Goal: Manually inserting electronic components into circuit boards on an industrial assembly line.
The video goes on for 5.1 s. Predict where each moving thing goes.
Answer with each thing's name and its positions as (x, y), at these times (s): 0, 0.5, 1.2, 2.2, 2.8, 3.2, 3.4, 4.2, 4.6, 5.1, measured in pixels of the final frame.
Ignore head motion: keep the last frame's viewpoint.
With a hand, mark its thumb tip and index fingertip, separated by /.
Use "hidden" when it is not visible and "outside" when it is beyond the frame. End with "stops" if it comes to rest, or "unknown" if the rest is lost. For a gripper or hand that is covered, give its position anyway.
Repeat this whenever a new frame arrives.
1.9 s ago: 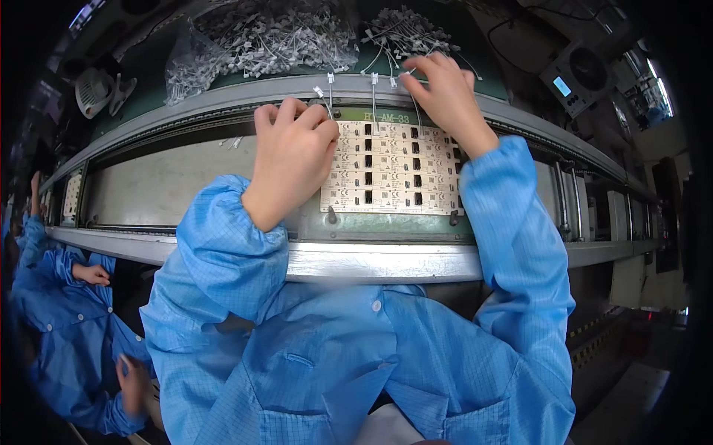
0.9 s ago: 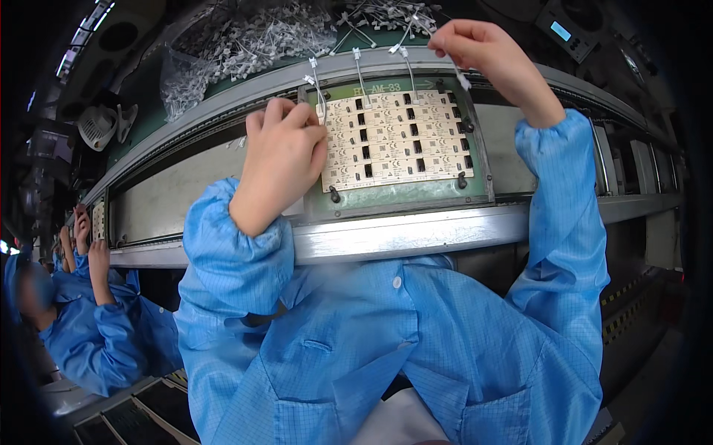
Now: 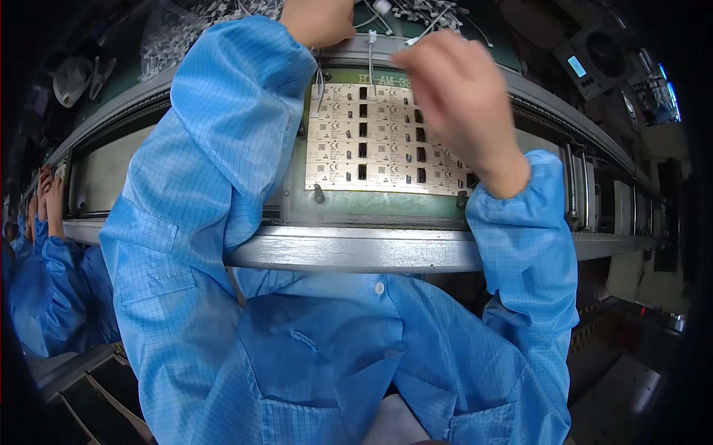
white wire with connectors: (415, 84) (367, 82) (351, 91) (348, 99) (347, 101) (343, 104) (343, 102) (328, 107) stops
white wire with connectors: (368, 13) (308, 37) (239, 98) (255, 94) hidden hidden hidden hidden hidden hidden
left hand: (340, 28)/(335, 26) (352, 14)/(357, 12) (238, 110)/(246, 96) (270, 123)/(266, 125) (275, 137)/(273, 135) unknown
right hand: (415, 67)/(400, 58) (387, 118)/(378, 110) (374, 126)/(369, 118) (373, 131)/(369, 127) (367, 129)/(365, 119) (362, 133)/(356, 128) (362, 131)/(356, 125) (360, 135)/(359, 124) (364, 139)/(354, 129) (369, 132)/(369, 124)

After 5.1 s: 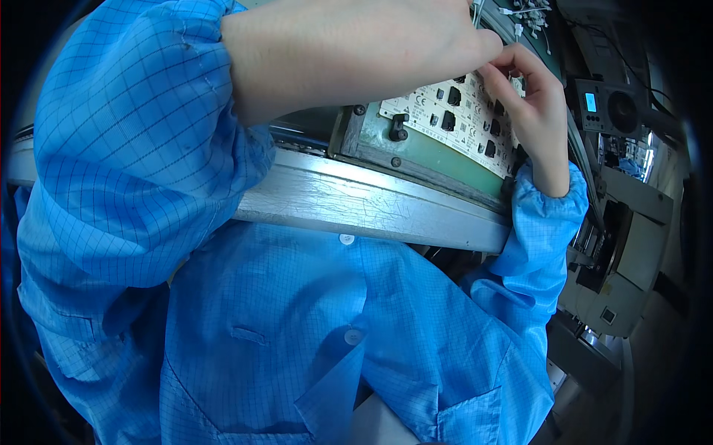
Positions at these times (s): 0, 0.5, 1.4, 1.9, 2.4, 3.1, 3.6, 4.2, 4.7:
white wire with connectors: (477, 22) (478, 25) (513, 16) (527, 18) (522, 26) (499, 8) outside (482, 27) (475, 40)
left hand: (448, 52)/(452, 39) (442, 60)/(451, 49) (517, 60)/(517, 49) (516, 52)/(525, 39) (506, 53)/(516, 43) (511, 39)/(519, 30) (522, 25)/(533, 16) outside (472, 11)/(487, 10)
right hand: (482, 72)/(480, 63) (481, 77)/(478, 69) (535, 65)/(533, 51) (536, 69)/(539, 52) (526, 67)/(529, 46) (532, 59)/(527, 43) (546, 59)/(540, 37) (497, 65)/(497, 55) (484, 68)/(487, 61)

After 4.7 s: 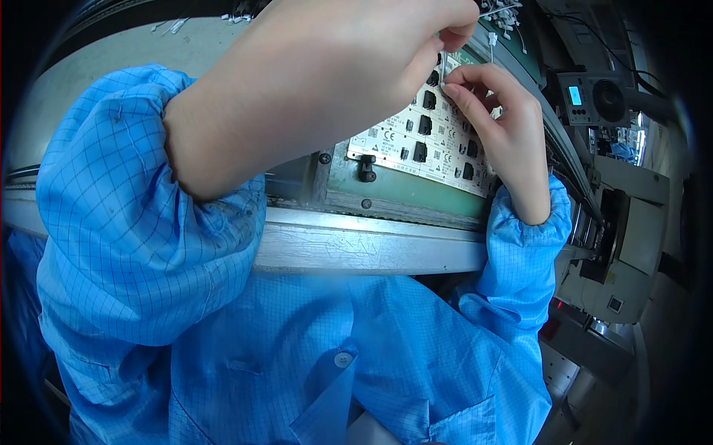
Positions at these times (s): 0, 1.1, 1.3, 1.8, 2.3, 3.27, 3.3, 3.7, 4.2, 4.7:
white wire with connectors: (443, 59) (451, 40) stops
white wire with connectors: hidden (441, 3) (442, 15) (412, 19) (423, 17) (412, 32) stops
white wire with connectors: hidden (505, 13) (522, 26) (574, 59) (575, 65) (575, 79) (570, 80) (539, 73) (519, 74) (496, 82)
white wire with connectors: hidden hidden hidden hidden hidden outside outside (521, 3) (477, 12) (458, 11)
left hand: (424, 42)/(441, 37) (475, 19)/(490, 13) (481, 38)/(489, 27) (431, 53)/(440, 48) (448, 80)/(465, 68) outside outside (505, 26)/(522, 21) (435, 44)/(481, 43) (416, 35)/(451, 37)
right hand: (452, 91)/(455, 83) (517, 22)/(511, 0) (529, 26)/(525, 12) (577, 64)/(570, 49) (600, 69)/(589, 57) (574, 120)/(569, 96) (569, 121)/(566, 95) (541, 120)/(538, 105) (533, 119)/(531, 107) (499, 123)/(501, 119)

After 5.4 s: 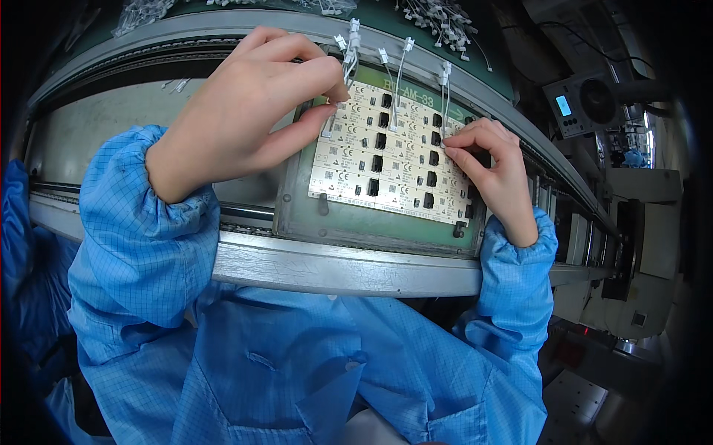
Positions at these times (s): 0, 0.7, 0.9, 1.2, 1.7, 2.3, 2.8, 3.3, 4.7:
white wire with connectors: (443, 112) (456, 105) stops
white wire with connectors: (345, 78) (355, 87) (350, 83) (348, 88) (344, 96) (337, 96) (343, 101) (335, 108) (335, 108)
white wire with connectors: hidden hidden outside outside (527, 19) (519, 66) (531, 64) (546, 61) (432, 106)
left hand: (313, 107)/(335, 100) (332, 136)/(342, 128) (330, 130)/(337, 125) (334, 140)/(342, 136) (322, 135)/(329, 132) (319, 141)/(326, 133) (320, 145)/(330, 138) (346, 135)/(358, 124) outside
right hand: (456, 149)/(457, 144) (468, 48)/(471, 42) (449, 7)/outside outside (550, 12)/(542, 20) (551, 85)/(540, 83) (581, 112)/(571, 107) (567, 109)/(557, 91) (430, 145)/(439, 142)

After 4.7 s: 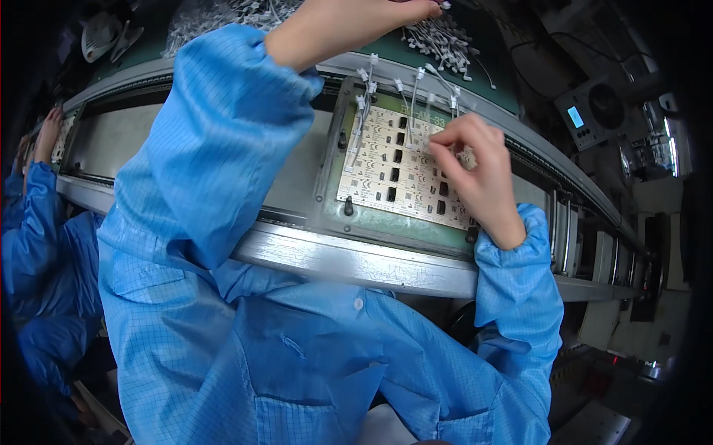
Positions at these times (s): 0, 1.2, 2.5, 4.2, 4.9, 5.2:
white wire with connectors: (440, 7) (351, 142) (352, 140) (353, 147) stops
white wire with connectors: hidden hidden hidden hidden (487, 121) (468, 133)
left hand: (443, 12)/(439, 6) (330, 174)/(338, 168) (337, 174)/(347, 168) (335, 176)/(346, 171) (424, 42)/(430, 34) (417, 27)/(416, 22)
right hand: (432, 154)/(438, 151) (467, 112)/(473, 104) (496, 95)/(504, 86) (508, 96)/(511, 91) (511, 161)/(510, 147) (482, 168)/(484, 159)

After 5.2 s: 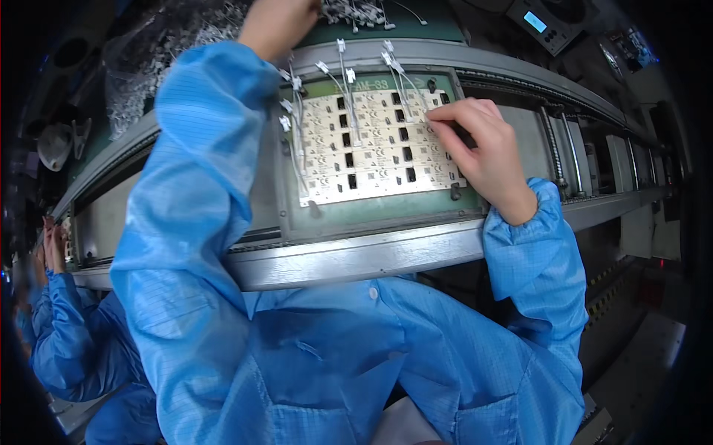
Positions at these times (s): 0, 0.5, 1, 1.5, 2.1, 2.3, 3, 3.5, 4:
white wire with connectors: (414, 89) (400, 100) (409, 100) stops
white wire with connectors: hidden hidden hidden hidden hidden hidden (490, 73) (439, 107) (424, 128)
white wire with connectors: hidden hidden hidden hidden hidden hidden hidden (275, 1) (326, 49)
left hand: (310, 7)/(307, 1) outside (350, 166)/(351, 157) (365, 162)/(366, 160) (364, 160)/(365, 155) (362, 160)/(363, 155) (364, 173)/(371, 159) outside (316, 49)/(323, 34)
right hand: (436, 127)/(433, 116) (416, 144)/(415, 138) (413, 55)/(405, 43) outside outside (483, 7)/(482, 9) (517, 76)/(508, 63) (452, 146)/(448, 136) (428, 164)/(429, 159)

